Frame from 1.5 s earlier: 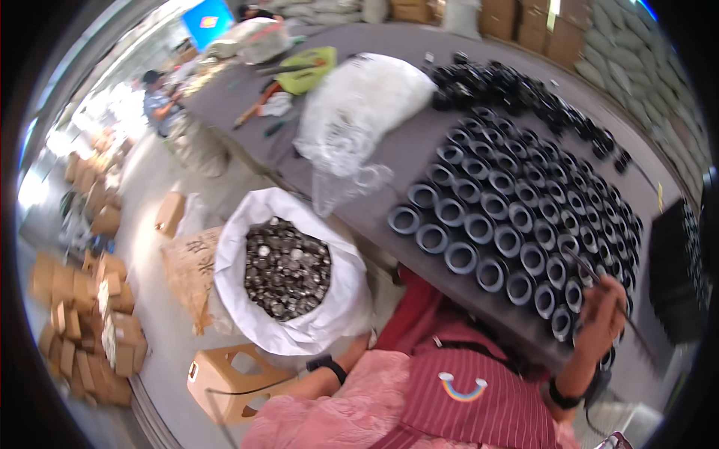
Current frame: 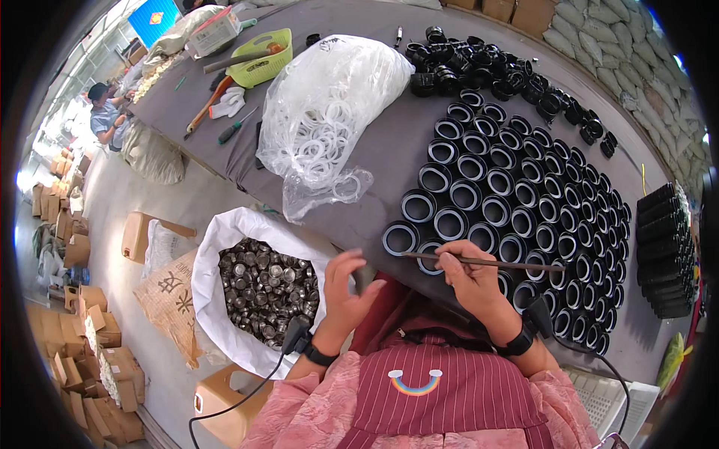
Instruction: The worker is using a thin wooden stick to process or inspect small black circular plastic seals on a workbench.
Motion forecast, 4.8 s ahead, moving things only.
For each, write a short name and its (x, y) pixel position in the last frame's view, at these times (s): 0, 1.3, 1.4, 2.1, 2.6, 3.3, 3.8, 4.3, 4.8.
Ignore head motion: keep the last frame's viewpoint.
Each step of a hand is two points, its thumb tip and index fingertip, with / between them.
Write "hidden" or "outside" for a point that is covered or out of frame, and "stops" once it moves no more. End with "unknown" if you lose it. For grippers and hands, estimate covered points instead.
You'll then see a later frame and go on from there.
thin wooden stick: (483, 263) (461, 232) (465, 231) (496, 263) (495, 262) (503, 256) (520, 250) (471, 210) (471, 206)
black circular plastic seal: (400, 239) (399, 238) (399, 239) (383, 226) stops
left hand: (382, 283)/(364, 266) (391, 267)/(387, 254) (392, 267)/(387, 254) (410, 273)/(410, 259) (416, 280)/(418, 267) (417, 278)/(418, 265) (409, 266)/(397, 269) (403, 236)/(402, 222) (403, 232)/(404, 223)
right hand: (445, 256)/(441, 253) (418, 238)/(415, 239) (422, 234)/(419, 236) (452, 261)/(448, 261) (450, 271)/(453, 268) (450, 261)/(449, 257) (476, 241)/(474, 236) (428, 215)/(426, 214) (432, 196)/(429, 195)

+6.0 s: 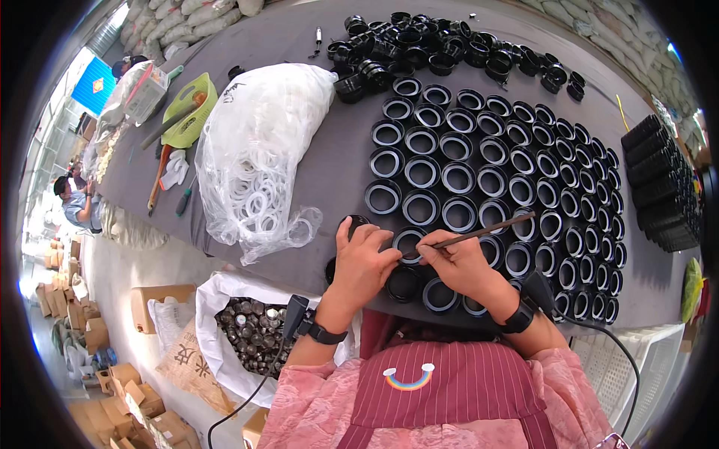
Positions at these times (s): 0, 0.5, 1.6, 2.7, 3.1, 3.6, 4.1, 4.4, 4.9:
thin wooden stick: (470, 235) (470, 234) (470, 241) (436, 173) (463, 161) (482, 188) (475, 188) (460, 199) (503, 177)
black circular plastic seal: (382, 196) (382, 196) (382, 196) (384, 199) (384, 196) (359, 196) (354, 191) stops
left hand: (394, 265)/(399, 255) (394, 263)/(397, 255) (395, 245)/(390, 244) (374, 221)/(372, 213) (372, 210)/(370, 204) (365, 193)/(366, 189) (405, 227)/(406, 221) (406, 227)/(408, 219) (407, 221)/(405, 217)
right hand: (423, 250)/(421, 247) (433, 237)/(434, 236) (426, 247)/(427, 243) (397, 185)/(398, 184) (413, 173)/(410, 178) (440, 197)/(439, 197) (437, 208)/(438, 211) (435, 197)/(435, 197) (460, 181)/(454, 185)

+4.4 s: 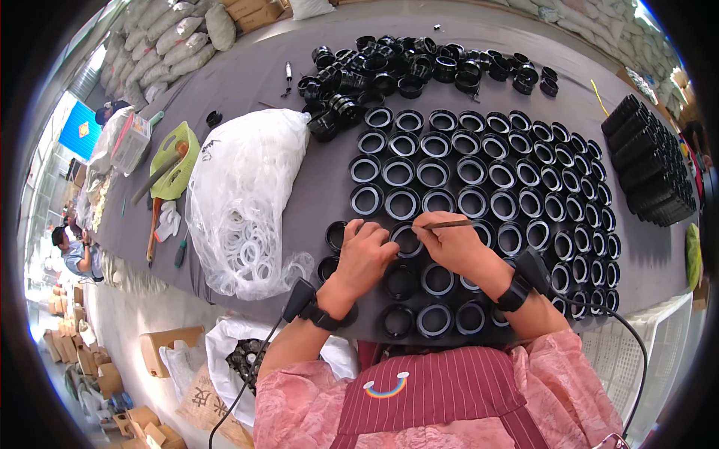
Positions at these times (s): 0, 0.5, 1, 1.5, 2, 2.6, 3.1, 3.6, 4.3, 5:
thin wooden stick: (442, 226) (481, 197) (450, 187) (407, 180) (400, 182) (451, 154) (451, 166) (452, 177) (442, 168) (444, 168)
black circular plastic seal: (406, 241) (407, 240) (378, 258) stops
black circular plastic seal: (366, 200) (366, 200) (366, 200) (364, 202) (362, 201) (334, 207) stops
left hand: (393, 258)/(395, 250) (394, 253)/(392, 249) (359, 219)/(352, 213) (359, 221)/(357, 216) (359, 222)/(356, 215) (328, 195)/(327, 200) (393, 221)/(393, 218) (397, 219)/(395, 216) (388, 225)/(389, 219) (388, 225)/(388, 221)
right hand: (417, 228)/(417, 227) (438, 209)/(434, 213) (405, 199)/(405, 201) (373, 200)/(373, 201) (366, 194)/(366, 195) (418, 178)/(419, 182) (422, 193)/(420, 197) (434, 187)/(437, 190) (412, 202)/(416, 205) (405, 194)/(406, 196)

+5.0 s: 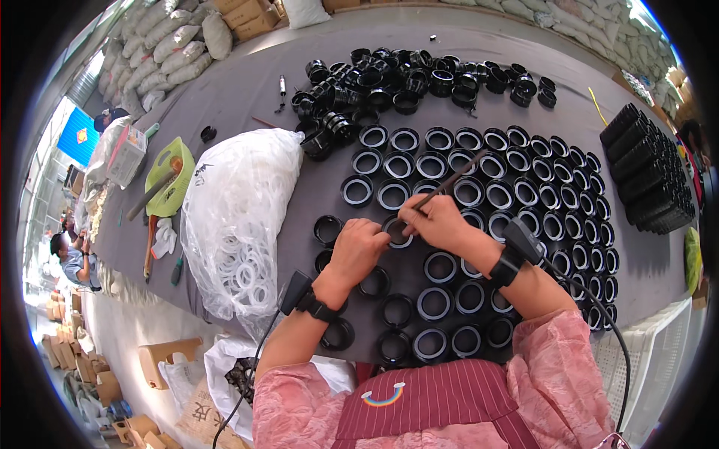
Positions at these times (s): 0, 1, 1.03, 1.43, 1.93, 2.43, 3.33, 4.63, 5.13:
thin wooden stick: (442, 189) (431, 207) (433, 207) (471, 172) (429, 159) (391, 161) (382, 163) (432, 164) (417, 178)
black circular plastic seal: (328, 230) (328, 230) (328, 230) (328, 230) (338, 236) (339, 245) stops
black circular plastic seal: (398, 231) (396, 230) (396, 230) (396, 247) (388, 249) stops
left hand: (384, 246)/(384, 242) (382, 246)/(384, 240) (383, 246)/(384, 240) (384, 233)/(379, 234) (339, 225)/(335, 214) (346, 209)/(349, 202) (349, 208)/(350, 202) (377, 213)/(380, 204) (378, 213)/(380, 206)
right hand: (402, 216)/(402, 218) (395, 225)/(396, 226) (397, 224)/(397, 224) (434, 185)/(430, 190) (392, 183)/(391, 186) (360, 185)/(363, 186) (355, 180)/(356, 181) (401, 188)/(403, 192) (391, 187)/(391, 188)

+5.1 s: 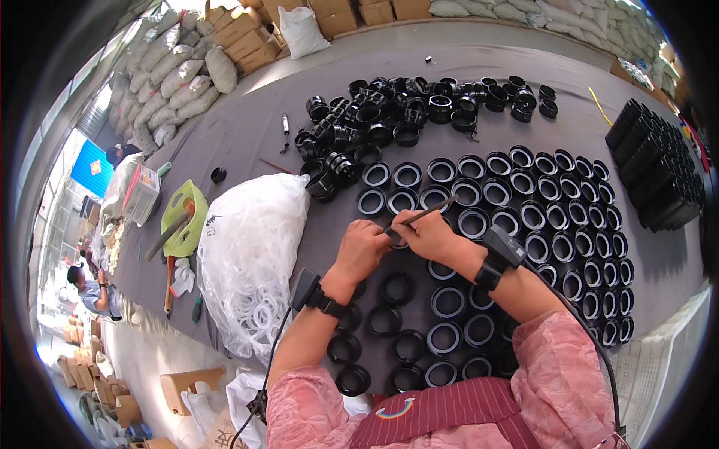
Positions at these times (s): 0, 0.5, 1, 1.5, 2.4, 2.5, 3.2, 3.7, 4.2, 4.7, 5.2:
thin wooden stick: (422, 214) (463, 174) (400, 167) (384, 154) (441, 154) (444, 154) (443, 165) (419, 177) (447, 154) (421, 166) (390, 164)
black circular plastic seal: (398, 235) (402, 242) (394, 255) stops
black circular plastic seal: (371, 202) (371, 202) (370, 203) (372, 203) (366, 223) stops
left hand: (387, 250)/(389, 243) (388, 232)/(387, 235) (362, 219)/(361, 209) (365, 219)/(366, 212) (355, 208)/(350, 214) (354, 209)/(348, 213) (392, 219)/(394, 215) stops
right hand: (397, 225)/(398, 226) (430, 193)/(429, 195) (376, 192)/(380, 194) (377, 185)/(383, 186) (414, 175)/(416, 178) (413, 177)/(416, 180) (408, 193)/(411, 197) (402, 185)/(404, 187) (417, 180)/(420, 187) (399, 187)/(399, 188) (401, 193)/(405, 195)

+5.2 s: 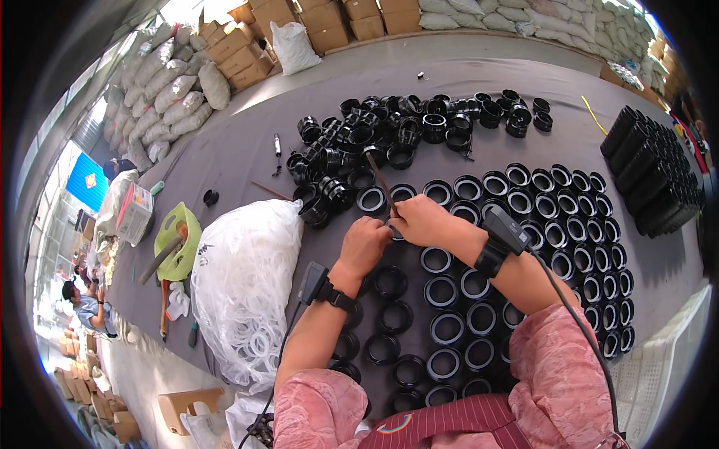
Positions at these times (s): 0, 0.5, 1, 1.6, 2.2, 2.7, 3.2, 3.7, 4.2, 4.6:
thin wooden stick: (383, 189) (459, 170) (428, 160) (394, 172) (387, 170) (443, 144) (443, 157) (434, 160) (420, 145) (426, 162)
black circular plastic seal: (395, 228) (398, 228) (404, 246) stops
black circular plastic seal: (371, 200) (371, 200) (372, 199) (370, 212) (371, 209) (372, 213) (363, 218) hidden hidden hidden
left hand: (387, 241)/(389, 235) (388, 233)/(387, 228) (369, 214)/(367, 205) (362, 225)/(361, 220) (365, 223)/(366, 220) (354, 208)/(359, 216) (372, 222)/(368, 208) (391, 215)/(393, 208) stops
right hand: (395, 219)/(399, 220) (430, 186)/(428, 192) (396, 182)/(397, 185) (369, 200)/(372, 203) (367, 191)/(371, 192) (408, 164)/(408, 169) (409, 181)/(410, 185) (407, 186)/(410, 189) (408, 170)/(412, 170) (401, 182)/(403, 182)

